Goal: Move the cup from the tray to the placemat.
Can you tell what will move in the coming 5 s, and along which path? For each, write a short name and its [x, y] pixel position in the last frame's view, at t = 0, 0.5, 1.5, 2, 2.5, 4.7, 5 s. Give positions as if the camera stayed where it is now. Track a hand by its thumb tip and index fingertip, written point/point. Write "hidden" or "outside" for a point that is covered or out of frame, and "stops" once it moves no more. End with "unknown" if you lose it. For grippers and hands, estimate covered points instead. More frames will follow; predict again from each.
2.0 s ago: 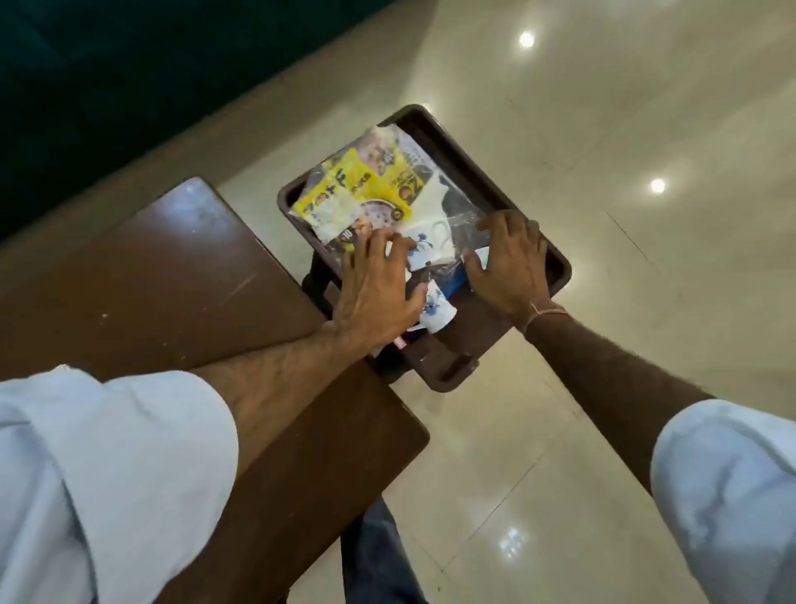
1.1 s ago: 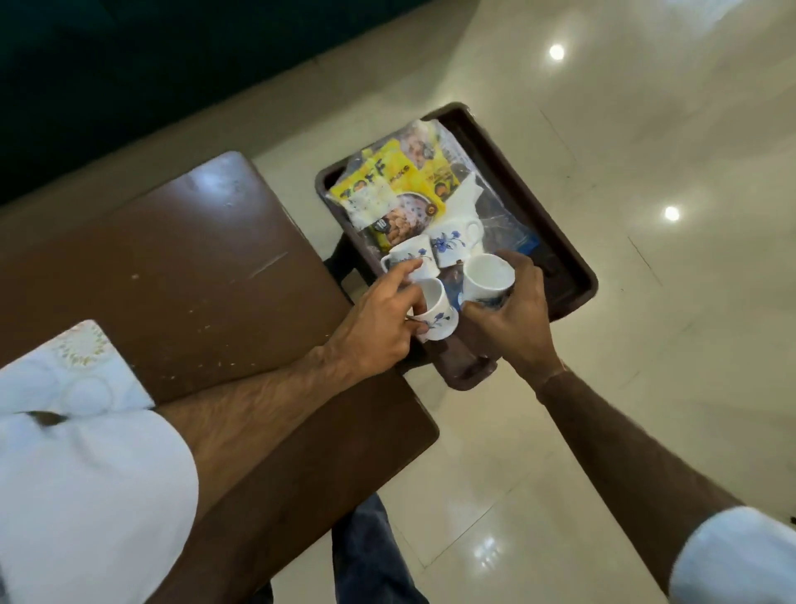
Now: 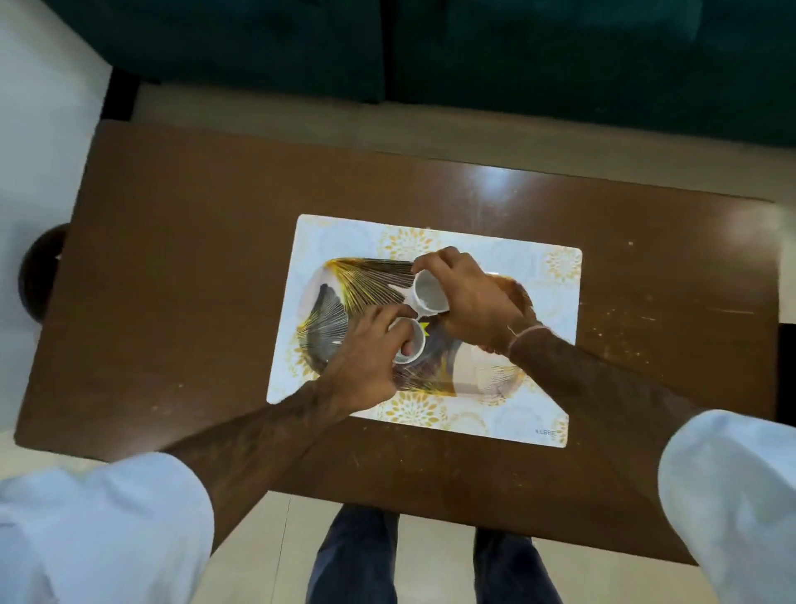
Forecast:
white cup with blue flowers: [428, 293] [398, 301] [411, 293] stops
white cup with blue flowers: outside outside outside outside outside hidden [450, 350]
white cup with blue flowers: outside outside outside outside outside [457, 293] [456, 296]
left hand: [387, 376]/[405, 347] [399, 374]/[367, 320] [519, 272]/[505, 224] [769, 326]/[775, 274] outside unknown
right hand: [433, 324]/[416, 269] [427, 325]/[377, 269] [550, 276]/[566, 217] outside outside [457, 322]/[454, 271] [472, 336]/[451, 267]

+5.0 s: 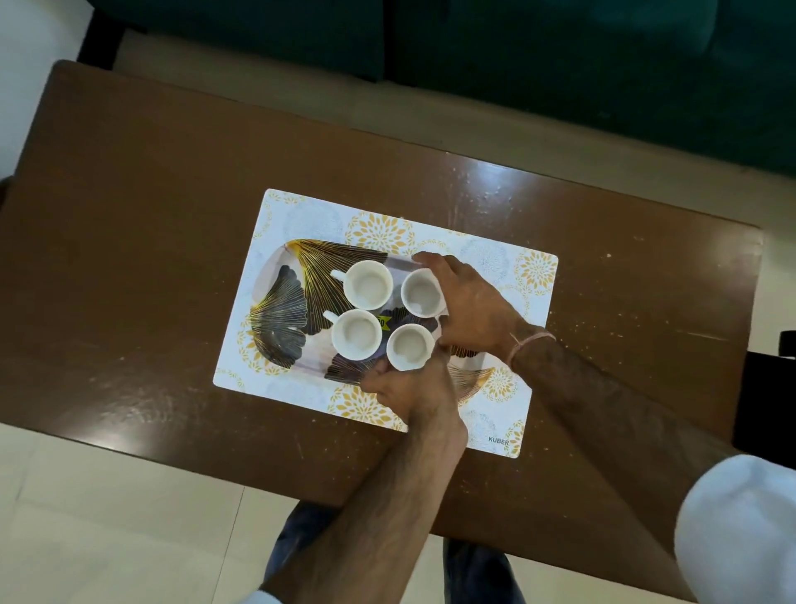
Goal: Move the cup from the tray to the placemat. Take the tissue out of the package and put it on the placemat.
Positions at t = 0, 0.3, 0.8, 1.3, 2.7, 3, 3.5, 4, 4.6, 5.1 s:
white cup with blue flowers: [356, 335] [356, 335] [366, 335] [365, 336] hidden hidden hidden [347, 294] stops
white cup with blue flowers: [368, 285] [368, 285] [367, 284] [362, 285] hidden hidden hidden [402, 293] stops
white cup with blue flowers: [410, 347] [411, 348] [404, 342] [397, 347] hidden hidden hidden [390, 329] stops
white cup with blue flowers: [423, 293] [424, 292] [418, 291] [411, 297] hidden hidden hidden [441, 311] stops
left hand: [445, 339]/[391, 359] [384, 338]/[355, 302] [365, 314]/[375, 292] [360, 325]/[366, 293] unknown
right hand: [433, 336]/[419, 261] [417, 352]/[420, 307] [410, 327]/[406, 307] [393, 338]/[398, 305] unknown

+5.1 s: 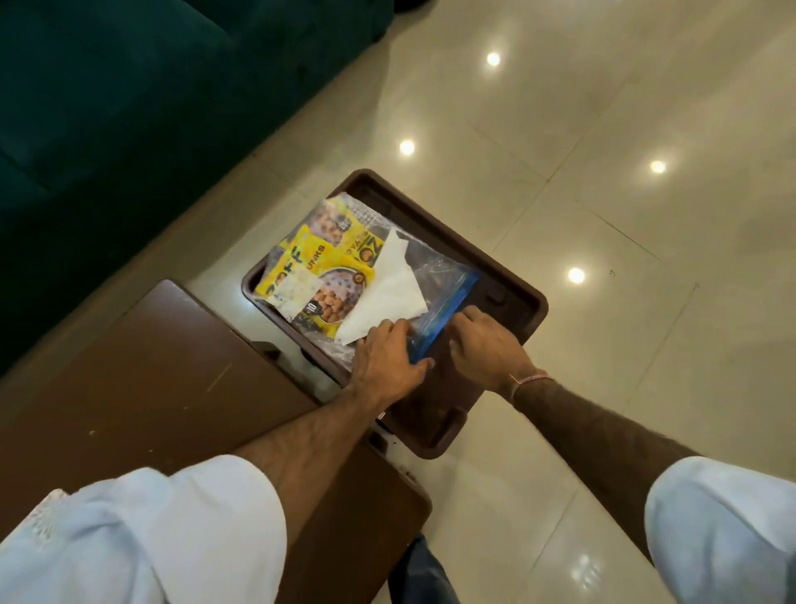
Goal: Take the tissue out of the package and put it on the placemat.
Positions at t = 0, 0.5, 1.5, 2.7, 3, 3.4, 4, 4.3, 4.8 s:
folded white tissues: [388, 293] [388, 293] [389, 291] [447, 349] [514, 382] [401, 391] [203, 519] [178, 574] outside
left hand: [434, 359]/[411, 334] [389, 318]/[387, 324] [400, 313]/[396, 319] [399, 325]/[394, 328] [443, 333]/[433, 323] [365, 400]/[366, 383] [55, 572]/[128, 547] outside outside
right hand: [450, 339]/[445, 331] [444, 310]/[438, 304] [418, 283]/[412, 282] [448, 341]/[449, 334] [520, 363]/[506, 350] [394, 373]/[400, 349] [107, 531]/[143, 518] outside/[87, 555] outside

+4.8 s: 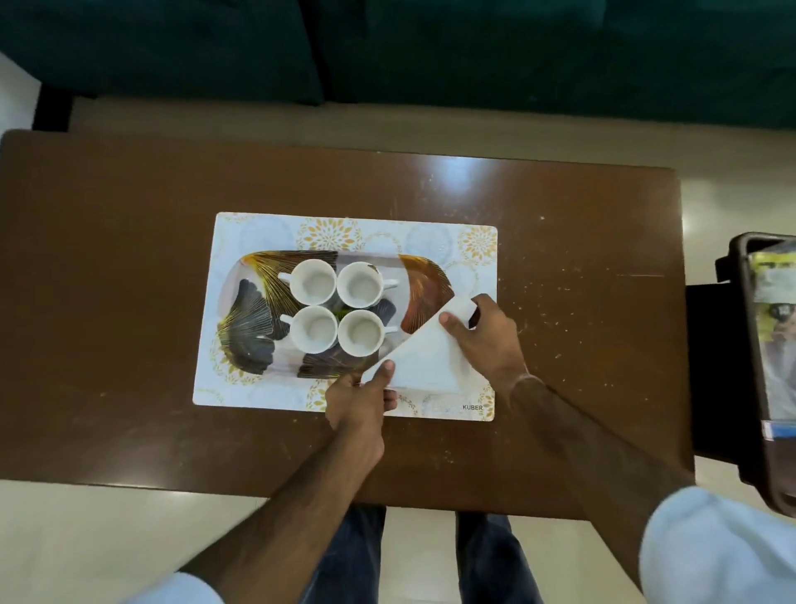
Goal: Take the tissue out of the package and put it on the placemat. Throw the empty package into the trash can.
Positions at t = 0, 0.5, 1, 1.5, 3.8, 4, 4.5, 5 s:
folded white tissues: [429, 355] [415, 353] [425, 346] [421, 333] [421, 333] [421, 333] hidden hidden
clear zip bag with blue seal: [776, 342] [776, 342] [776, 342] [776, 342] [760, 319] [757, 301] [757, 304] [767, 273]
yellow soya chunks packet: [776, 293] [776, 293] [776, 293] [776, 293] outside outside outside outside
left hand: [390, 364]/[379, 369] [379, 362]/[349, 374] [413, 358]/[397, 373] [587, 307]/[577, 299] [789, 228]/outside outside/[767, 200] [758, 262]/[739, 265] [770, 255]/[750, 260]
right hand: [443, 311]/[463, 308] [423, 336]/[436, 307] [443, 347]/[450, 324] [613, 325]/[618, 305] outside outside outside outside

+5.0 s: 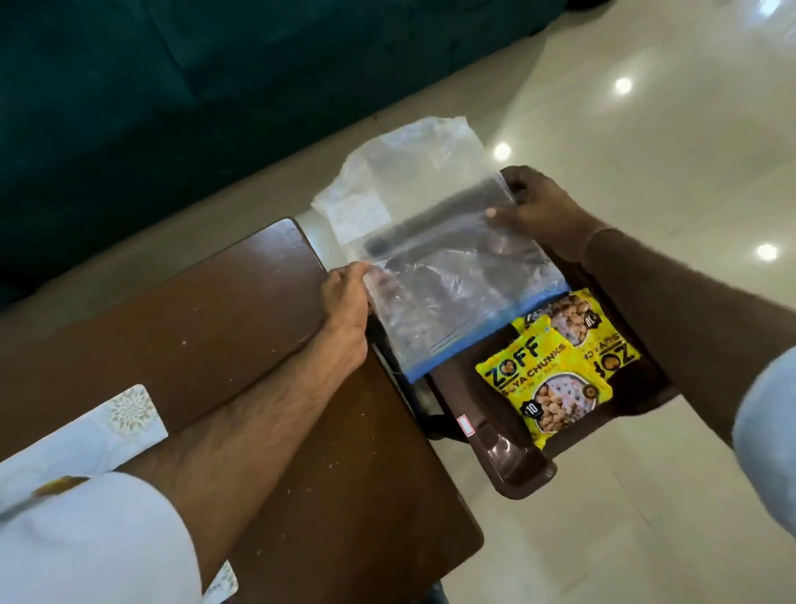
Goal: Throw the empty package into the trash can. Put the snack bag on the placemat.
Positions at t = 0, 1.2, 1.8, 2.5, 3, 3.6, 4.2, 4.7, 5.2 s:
clear zip bag with blue seal: [435, 247] hidden hidden hidden outside outside outside outside hidden

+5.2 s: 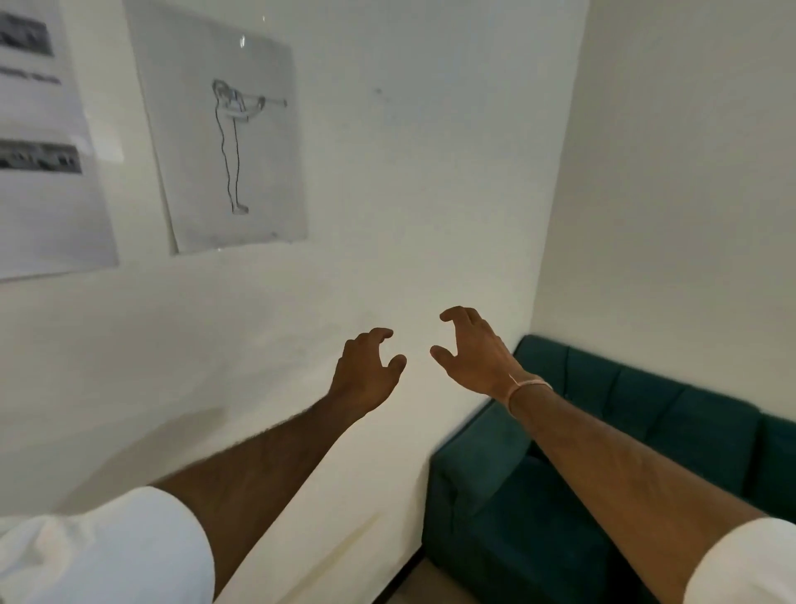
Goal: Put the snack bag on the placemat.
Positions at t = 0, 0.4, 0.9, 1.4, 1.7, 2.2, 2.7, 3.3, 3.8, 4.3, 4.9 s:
left hand: [402, 356]/[389, 331] [532, 266]/[509, 226] outside outside outside unknown
right hand: [434, 348]/[444, 316] [633, 254]/[648, 207] outside unknown

